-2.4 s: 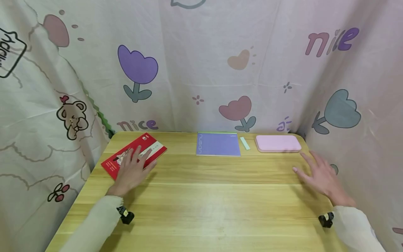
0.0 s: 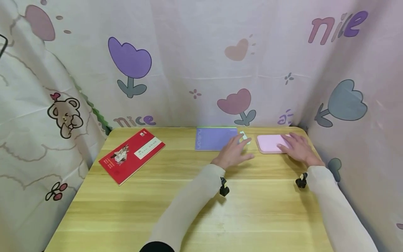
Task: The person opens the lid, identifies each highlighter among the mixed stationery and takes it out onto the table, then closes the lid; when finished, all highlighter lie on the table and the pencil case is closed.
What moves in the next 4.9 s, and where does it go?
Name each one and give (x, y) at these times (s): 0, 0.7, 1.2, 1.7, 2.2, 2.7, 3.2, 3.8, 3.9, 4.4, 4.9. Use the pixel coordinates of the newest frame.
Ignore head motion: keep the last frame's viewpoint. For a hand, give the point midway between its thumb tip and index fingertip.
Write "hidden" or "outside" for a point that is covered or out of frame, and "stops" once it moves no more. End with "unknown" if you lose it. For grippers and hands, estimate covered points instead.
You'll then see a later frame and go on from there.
pink pencil case: (278, 143) (276, 159) (274, 165) (258, 170) (232, 169) stops
left hand: (250, 148) (263, 163) (256, 169) (237, 174) (211, 173) (209, 173) (213, 174) stops
right hand: (279, 140) (279, 156) (280, 167) (267, 172) (244, 172) (243, 171) stops

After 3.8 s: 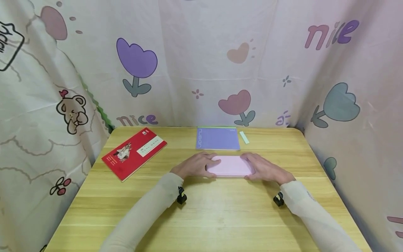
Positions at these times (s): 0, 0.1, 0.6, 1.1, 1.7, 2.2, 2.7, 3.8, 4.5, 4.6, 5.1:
left hand: (215, 171) (215, 171) (215, 171) (215, 170) (221, 170) (220, 169) (219, 165) (209, 146) (209, 166) stops

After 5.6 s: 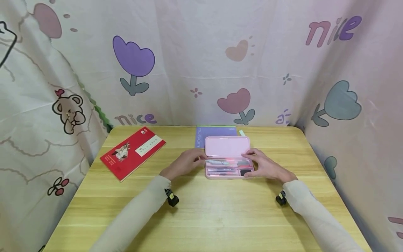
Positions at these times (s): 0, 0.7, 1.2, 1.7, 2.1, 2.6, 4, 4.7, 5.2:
white pen with black markings: (217, 162) (180, 153) stops
pink and white highlighter: (223, 162) (223, 162) (223, 162) (223, 162) (223, 162) (223, 162) (214, 156) (185, 159) (181, 161)
left hand: (201, 163) (165, 155) (169, 155) (169, 155) (180, 153) (204, 160) (200, 159) (170, 162) (166, 162)

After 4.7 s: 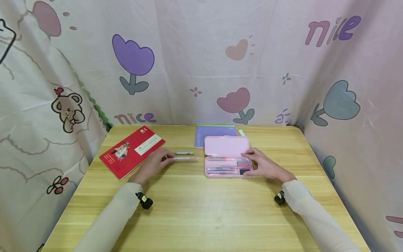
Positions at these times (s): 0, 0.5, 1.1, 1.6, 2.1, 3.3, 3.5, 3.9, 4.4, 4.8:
left hand: (170, 161) (166, 161) (166, 160) (165, 160) (174, 158) (208, 172) (208, 172) (207, 170) stops

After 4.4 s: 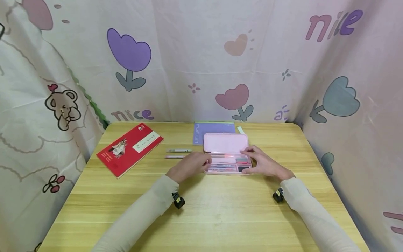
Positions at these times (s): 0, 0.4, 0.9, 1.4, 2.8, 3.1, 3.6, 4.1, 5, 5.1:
gray-purple highlighter: (221, 166) (221, 166) (221, 165) (219, 163) (177, 164) stops
left hand: (206, 167) (205, 167) (207, 166) (206, 165) (160, 166) stops

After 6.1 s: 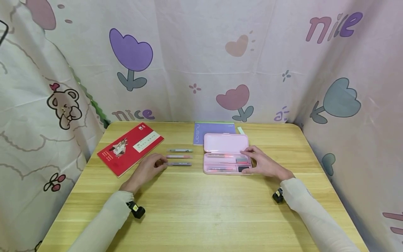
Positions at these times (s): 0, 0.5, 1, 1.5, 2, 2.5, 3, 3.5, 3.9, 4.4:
pink and lavender highlighter: (221, 168) (221, 168) (221, 168) (221, 168) (222, 167) (222, 167) (203, 161) (180, 168) (178, 172) (178, 171)
left hand: (163, 165) (167, 164) (191, 165) (206, 171) (207, 170) (208, 171) (189, 163) (163, 170) (162, 174) (162, 174)

